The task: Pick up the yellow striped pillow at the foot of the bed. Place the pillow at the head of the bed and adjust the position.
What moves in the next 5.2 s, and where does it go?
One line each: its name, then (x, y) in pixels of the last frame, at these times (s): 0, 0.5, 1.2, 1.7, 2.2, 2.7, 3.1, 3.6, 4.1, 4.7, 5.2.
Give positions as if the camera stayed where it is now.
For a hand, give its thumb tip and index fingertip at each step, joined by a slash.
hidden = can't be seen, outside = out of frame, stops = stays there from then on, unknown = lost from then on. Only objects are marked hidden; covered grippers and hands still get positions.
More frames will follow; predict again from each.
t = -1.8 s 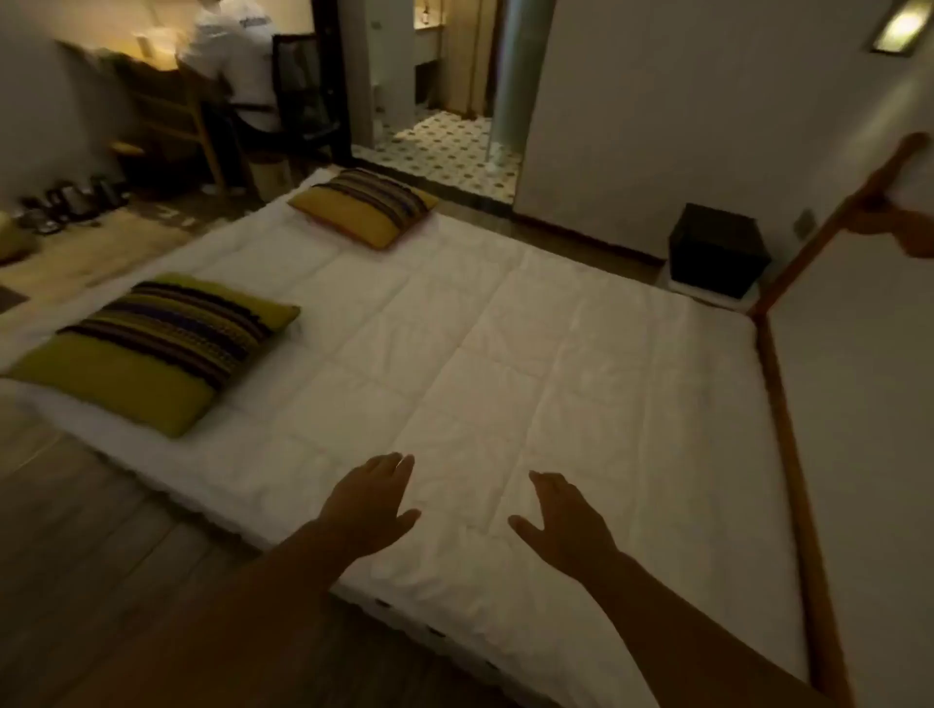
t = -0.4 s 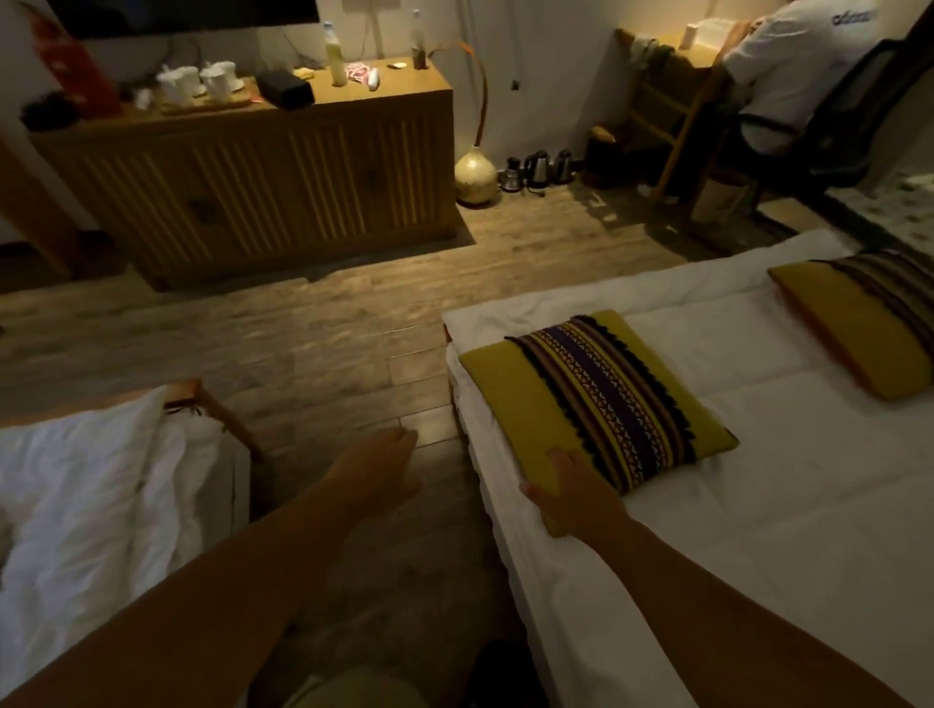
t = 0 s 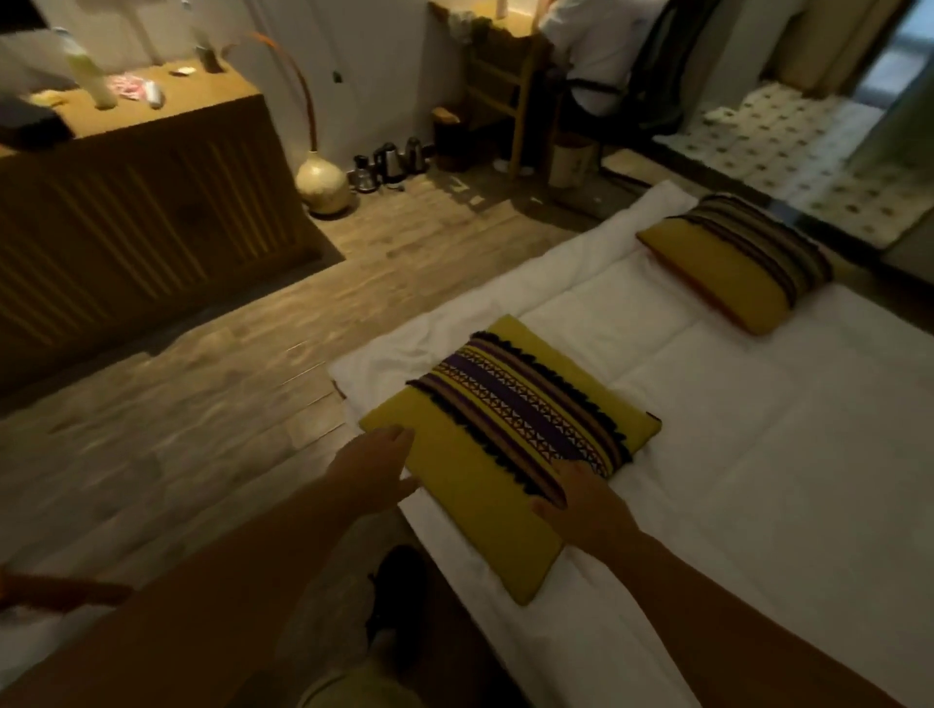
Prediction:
olive-yellow striped pillow: (511, 426) (511, 426) (511, 426) (513, 424) (516, 423) (554, 383) (553, 396) (547, 415) stops
left hand: (425, 476)/(412, 427) (463, 380)/(471, 347) (468, 388)/(471, 366) (475, 381)/(470, 351) (476, 383)/(468, 357) (498, 366)/(476, 345) (502, 402)/(468, 388) (495, 430)/(460, 415) (489, 380)/(454, 374) (527, 359)/(520, 340) (530, 359)/(528, 353)
right hand: (528, 498)/(555, 460) (549, 441)/(586, 442) (554, 456)/(586, 467) (561, 456)/(599, 480) (565, 453)/(597, 468) (617, 384)/(653, 394) (609, 366)/(652, 367) (591, 385)/(626, 379) (591, 413)/(626, 415) (589, 459)/(631, 494) (591, 462)/(613, 506)

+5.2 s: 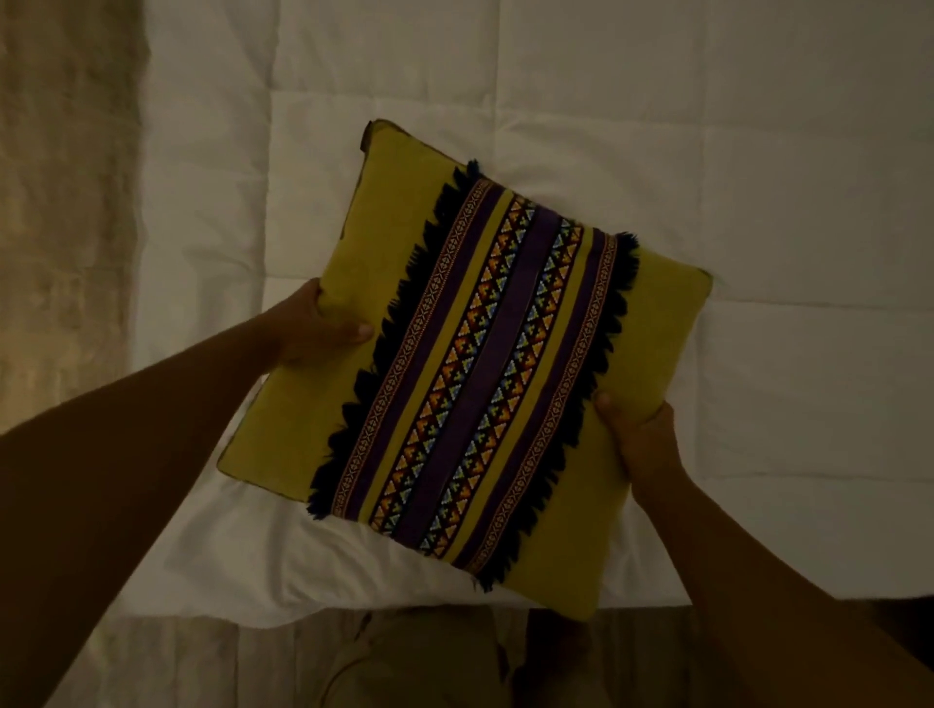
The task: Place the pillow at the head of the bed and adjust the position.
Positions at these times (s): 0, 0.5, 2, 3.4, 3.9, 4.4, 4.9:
olive-yellow striped pillow: (476, 368) (461, 405) (477, 417) hidden hidden hidden outside
left hand: (376, 333)/(349, 293) (342, 416)/(331, 379) (318, 406)/(302, 349) unknown
right hand: (597, 394)/(638, 390) (589, 369)/(638, 340) (644, 374)/(649, 346) unknown

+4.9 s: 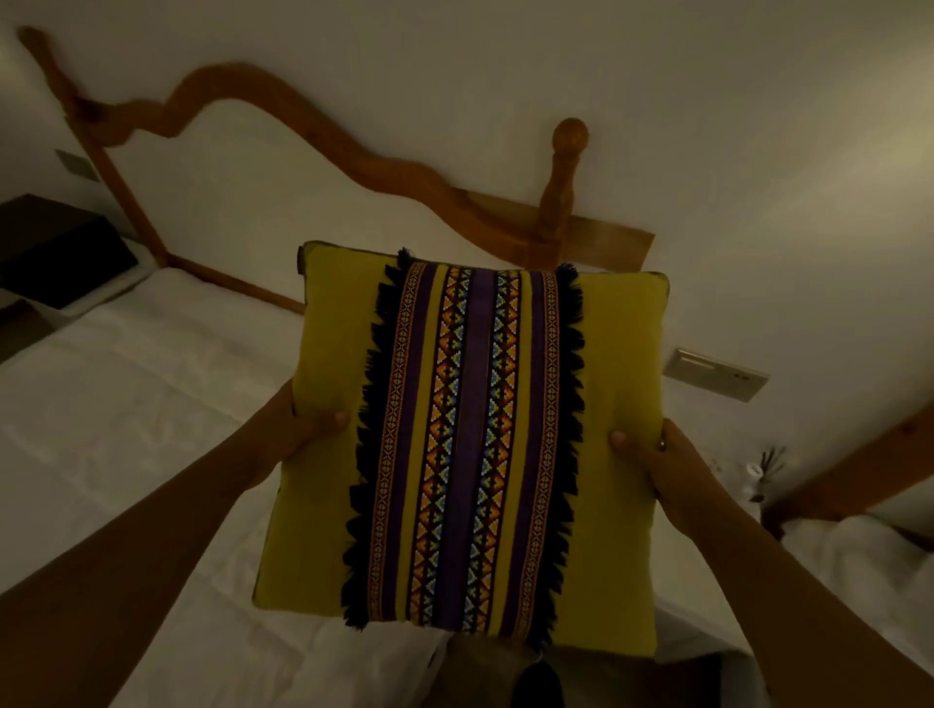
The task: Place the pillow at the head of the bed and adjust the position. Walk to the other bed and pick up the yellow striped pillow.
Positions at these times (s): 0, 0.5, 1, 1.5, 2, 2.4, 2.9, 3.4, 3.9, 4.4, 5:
olive-yellow striped pillow: (470, 445) (499, 391) (436, 370) (386, 348) (407, 326) (408, 311) (414, 326) (418, 330) stops
left hand: (351, 414)/(344, 372) (421, 365)/(398, 347) (360, 352)/(357, 338) (317, 336)/(320, 320) (347, 318)/(351, 303) (348, 311)/(354, 290) (363, 326)/(360, 303) (357, 326)/(351, 315) (326, 409)/(316, 391) (337, 578)/(291, 559) outside
right hand: (614, 432)/(626, 413) (609, 382)/(612, 372) (518, 379)/(530, 369) (459, 375)/(482, 366) (470, 360)/(493, 352) (469, 356)/(491, 346) (473, 361)/(495, 352) (473, 368)/(499, 360) (409, 400)/(430, 383) (388, 493)/(374, 459) outside

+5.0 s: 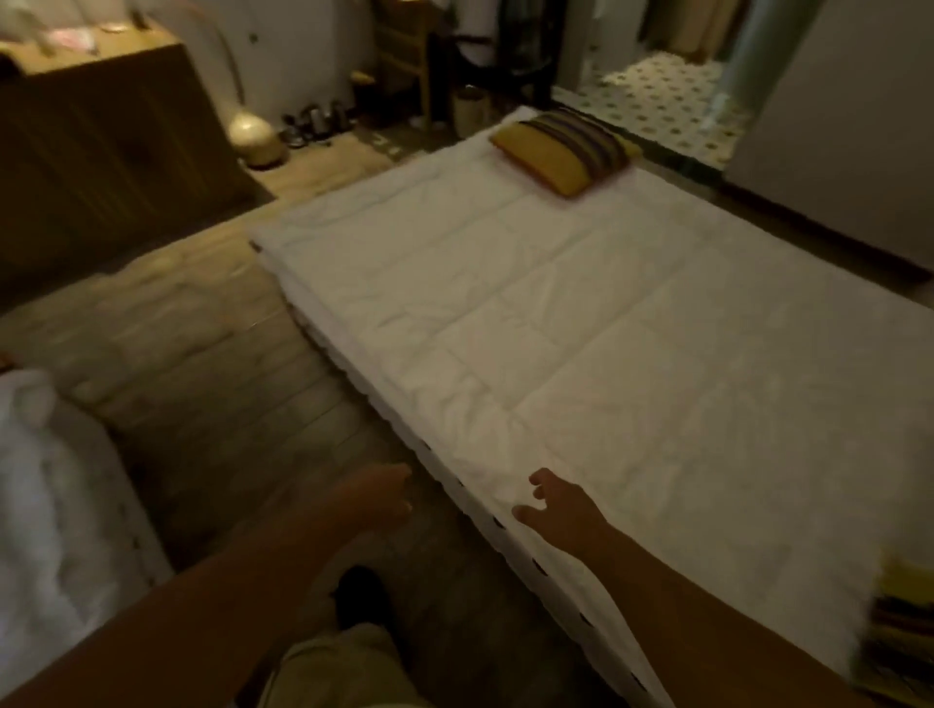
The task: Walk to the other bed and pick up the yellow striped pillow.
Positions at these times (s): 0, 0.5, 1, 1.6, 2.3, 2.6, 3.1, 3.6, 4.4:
left hand: (406, 503)/(405, 469) (136, 416)/(145, 408) (104, 323)/(107, 321) (109, 178)/(108, 173) (171, 108)/(180, 106) (229, 92)/(239, 89) (318, 70)/(330, 71) (393, 43)/(401, 46) (507, 30)/(517, 32)
right hand: (510, 509)/(529, 483) (227, 386)/(255, 363) (180, 293)/(197, 286) (152, 178)/(171, 178) (202, 115)/(224, 120) (257, 100)/(275, 110) (336, 80)/(351, 92) (404, 54)/(409, 62) (520, 40)/(526, 48)

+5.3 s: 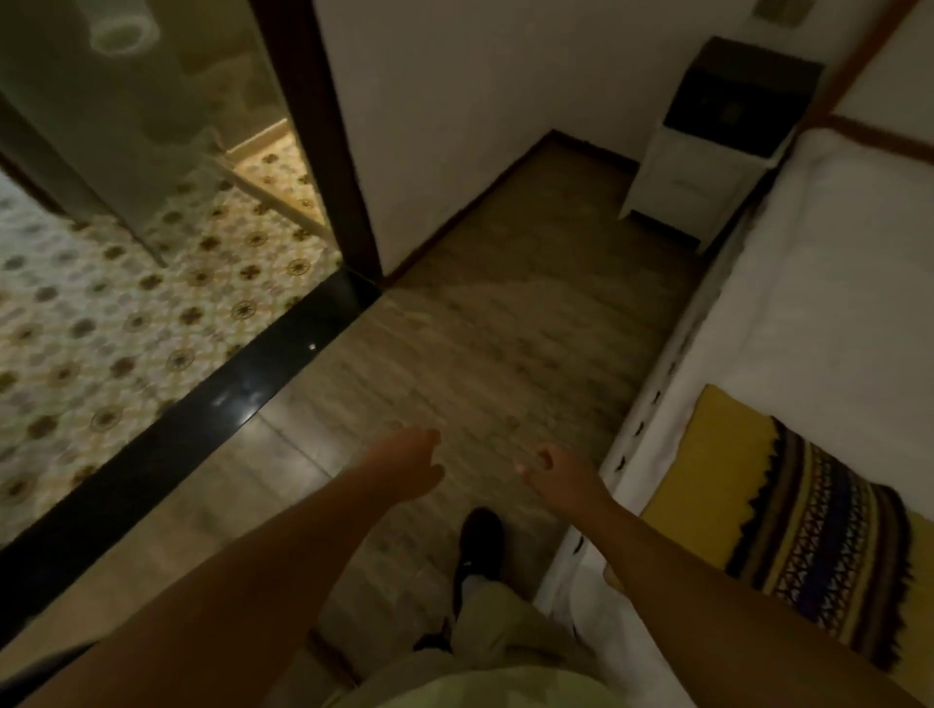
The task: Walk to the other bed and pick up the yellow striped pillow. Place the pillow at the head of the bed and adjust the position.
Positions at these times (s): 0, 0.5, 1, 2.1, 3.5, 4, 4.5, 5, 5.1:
mustard-yellow striped pillow with red trim: (803, 540) (803, 540) (803, 540) (803, 540) (889, 575) (902, 587) (852, 585) stops
left hand: (444, 464)/(436, 430) (577, 335)/(578, 320) (689, 330)/(700, 327) (854, 466)/(856, 468) (885, 491)/(890, 494) (820, 501)/(793, 476) (776, 504)/(750, 480) (824, 479)/(819, 447) (847, 479)/(844, 438)
right hand: (513, 464)/(537, 449) (624, 368)/(631, 375) (729, 403)/(751, 428) (801, 604)/(801, 634) (917, 692)/outside outside outside outside (913, 679)/outside

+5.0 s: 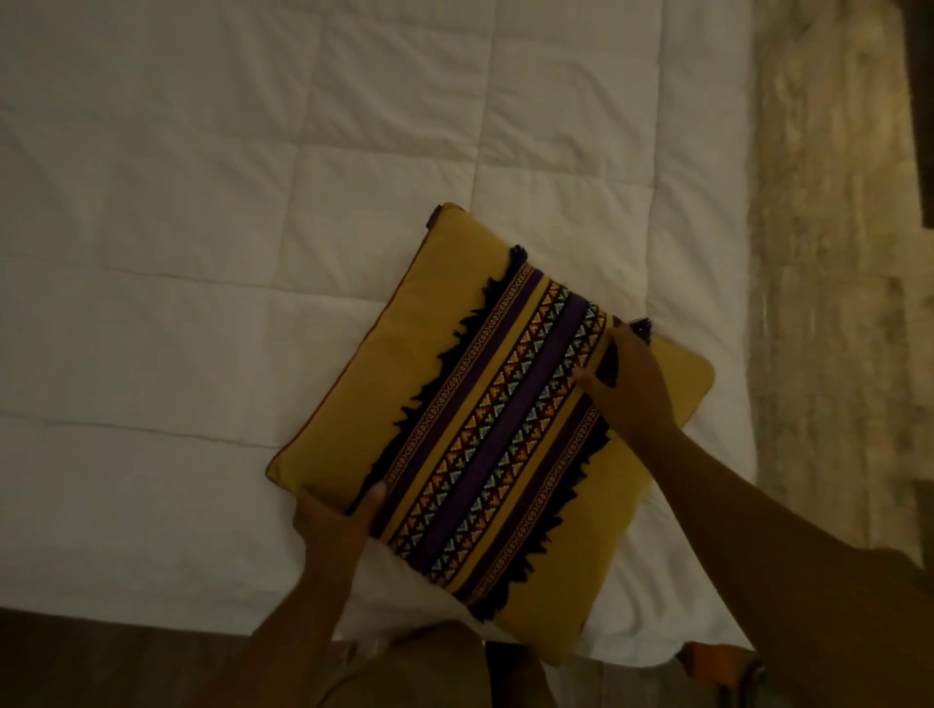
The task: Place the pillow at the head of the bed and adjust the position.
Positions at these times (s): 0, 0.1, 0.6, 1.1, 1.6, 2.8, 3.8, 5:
mustard-yellow striped pillow with red trim: (499, 429) (499, 429) (501, 427) (501, 428) (491, 486) (494, 509) outside outside
left hand: (388, 490)/(328, 477) (371, 460)/(297, 447) (419, 368)/(363, 308) (422, 374)/(396, 343) (396, 471)/(383, 437) (363, 502)/(340, 439) outside outside
right hand: (574, 369)/(606, 333) (584, 392)/(626, 351) (600, 486)/(636, 487) (604, 476)/(626, 467) (602, 480)/(629, 459) (634, 471)/(639, 421) outside outside

